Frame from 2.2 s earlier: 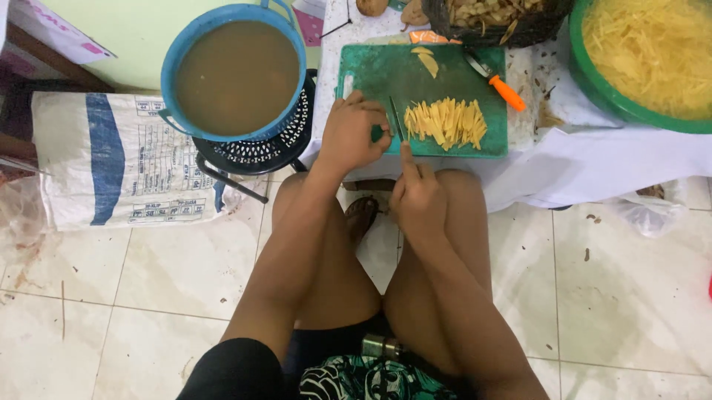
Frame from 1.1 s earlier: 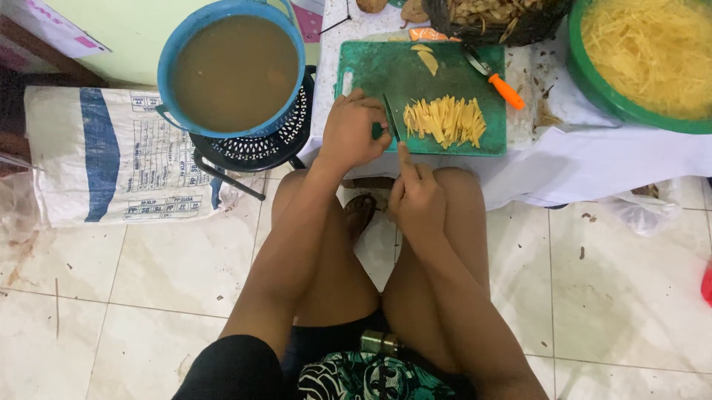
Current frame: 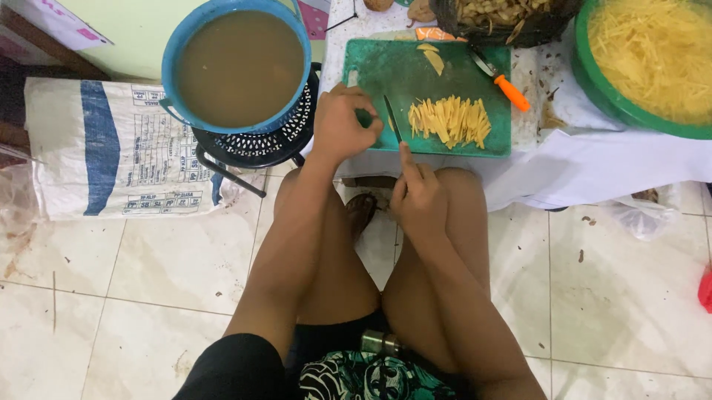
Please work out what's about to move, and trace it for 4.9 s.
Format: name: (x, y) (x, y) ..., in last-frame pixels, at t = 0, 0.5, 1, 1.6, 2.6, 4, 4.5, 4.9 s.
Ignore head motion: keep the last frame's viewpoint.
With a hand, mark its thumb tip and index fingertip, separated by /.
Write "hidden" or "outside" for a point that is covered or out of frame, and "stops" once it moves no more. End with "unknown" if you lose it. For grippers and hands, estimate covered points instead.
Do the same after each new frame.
black-handled kitchen knife: (398, 136) (398, 135) (396, 139) (430, 124) (447, 123) (452, 121) (409, 146) (407, 146)
small potato slice: (427, 47) (427, 47) (427, 47) (427, 47) (427, 47) (400, 37) (393, 126) hidden
left hand: (375, 120)/(373, 119) (389, 131)/(390, 127) (382, 119)/(379, 116) (415, 132)/(422, 119) (402, 83)/(408, 68) (389, 50)/(389, 35) (387, 131)/(387, 130) (396, 133)/(399, 128)
right hand: (409, 172)/(404, 142) (406, 170)/(401, 141) (411, 169)/(402, 140) (431, 164)/(424, 136) (446, 167)/(460, 134) (450, 165)/(461, 135) (415, 171)/(418, 142) (411, 175)/(415, 148)

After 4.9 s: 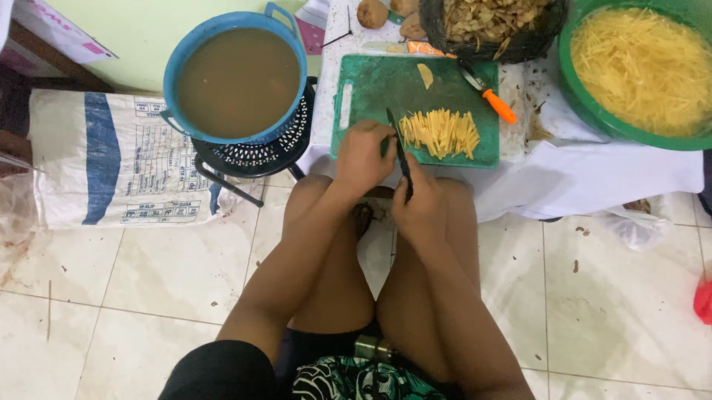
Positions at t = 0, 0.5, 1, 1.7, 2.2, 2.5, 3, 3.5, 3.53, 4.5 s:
left hand: (391, 139)/(393, 135) (388, 144)/(391, 140) (394, 142)/(392, 141) (394, 142)/(389, 142) (393, 142)/(390, 142) (394, 141)/(390, 141) (392, 141)/(390, 140) (382, 141)/(380, 141) stops

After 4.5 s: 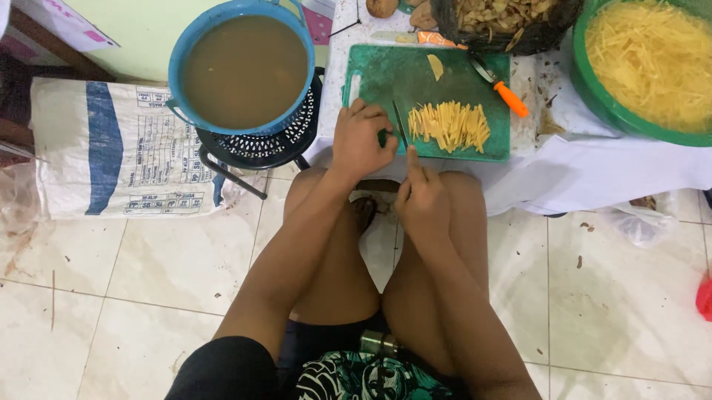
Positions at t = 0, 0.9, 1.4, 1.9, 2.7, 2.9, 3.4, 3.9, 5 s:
black-handled kitchen knife: (405, 141) (417, 138) (433, 132) (463, 115) (434, 112) (458, 112) (445, 107) (435, 131) (411, 137)
half-moon potato slice: (436, 67) (436, 67) (436, 67) (436, 67) (433, 73) (429, 78) (423, 71) (406, 89) hidden
left hand: (389, 135)/(389, 134) (394, 133)/(397, 129) (386, 121)/(393, 115) (419, 84)/(433, 62) (422, 64)/(417, 65) (406, 76)/(407, 67) (414, 81)/(423, 73) (403, 95)/(400, 81) (395, 127)/(395, 125)
right hand: (412, 176)/(411, 144) (426, 168)/(424, 138) (441, 163)/(441, 130) (473, 137)/(474, 116) (444, 136)/(441, 107) (464, 139)/(465, 112) (459, 130)/(452, 106) (451, 158)/(445, 130) (418, 173)/(416, 142)

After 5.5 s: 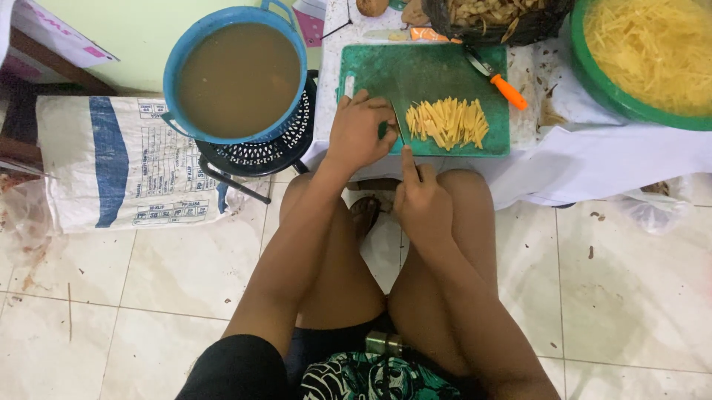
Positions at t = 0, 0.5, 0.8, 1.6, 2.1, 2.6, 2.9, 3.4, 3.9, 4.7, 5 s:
left hand: (390, 131)/(389, 129) (389, 129)/(390, 126) (391, 131)/(391, 129) (389, 132)/(387, 131) (390, 132)/(387, 130) (391, 133)/(387, 131) (390, 131)/(387, 131) (393, 133)/(388, 133) (390, 131)/(388, 129) (376, 124)/(374, 124) (377, 126)/(375, 125)

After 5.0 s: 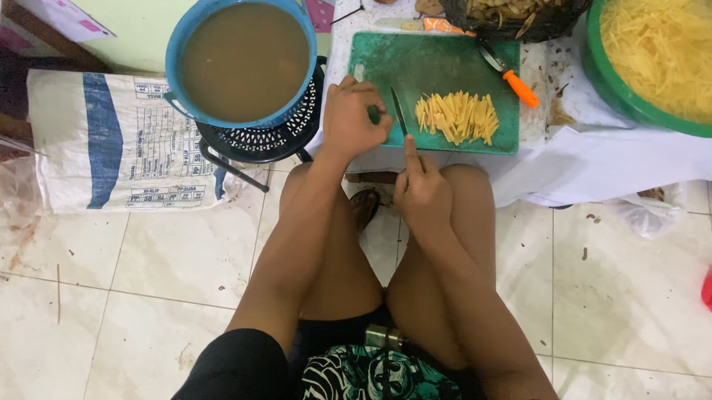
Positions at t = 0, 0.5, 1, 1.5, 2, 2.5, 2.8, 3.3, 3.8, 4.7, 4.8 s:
black-handled kitchen knife: (405, 131) (415, 128) (422, 125) (427, 117) (432, 113) (425, 96) (411, 83) (389, 82) (403, 96) (553, 113) (559, 115)
orange-handled peeler: (510, 76) (510, 76) (510, 76) (510, 76) (510, 76) (510, 76) (511, 78) (570, 117) (549, 115) stops
left hand: (383, 117)/(381, 116) (391, 119)/(390, 119) (366, 100)/(369, 99) (419, 118)/(418, 107) (401, 97)/(392, 59) (419, 105)/(419, 100) (400, 97)/(402, 94) (380, 94)/(382, 90) (396, 109)/(397, 105) (365, 108)/(348, 93) (360, 110)/(345, 95)
right hand: (411, 169)/(409, 136) (420, 159)/(419, 127) (432, 155)/(431, 125) (431, 154)/(419, 131) (429, 156)/(430, 121) (423, 137)/(421, 93) (521, 93)/(537, 70) (572, 144)/(576, 134) (418, 143)/(434, 119) (527, 140)/(512, 153) (535, 139)/(514, 148)

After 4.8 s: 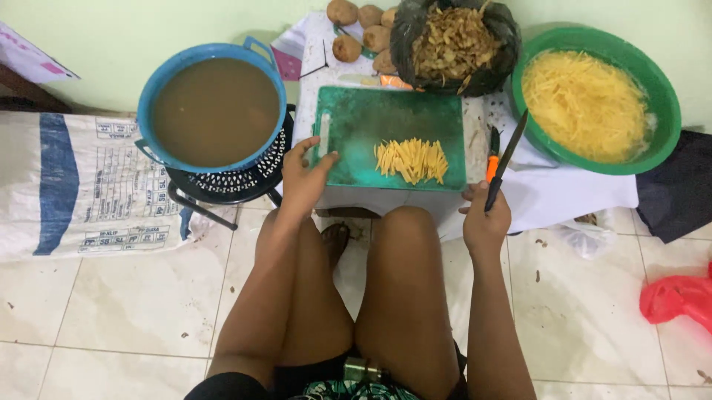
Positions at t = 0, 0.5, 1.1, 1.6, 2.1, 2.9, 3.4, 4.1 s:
black-handled kitchen knife: (505, 161) (513, 158) (565, 171) (530, 150) (596, 147) (586, 136) (581, 132) (623, 116)
green cutting board: (389, 138) (392, 153) (416, 132) (515, 91) (510, 90) (408, 126) (400, 138) (400, 139)
pile of potato strips: (412, 160) (423, 172) (477, 146) (582, 106) hidden hidden hidden hidden
left hand: (335, 153)/(320, 139) (332, 154)/(328, 160) (324, 162)/(337, 158) (443, 104)/(449, 129) (442, 98)/(457, 118) (311, 140)/(327, 138) (316, 145)/(328, 147) (323, 145)/(323, 160)
right hand: (487, 181)/(471, 188) (491, 183)/(478, 189) (567, 196)/(559, 192) (538, 175)/(541, 158) (597, 164)/(605, 156) (604, 151)/(606, 138) (606, 148)/(607, 138) (639, 133)/(642, 120)

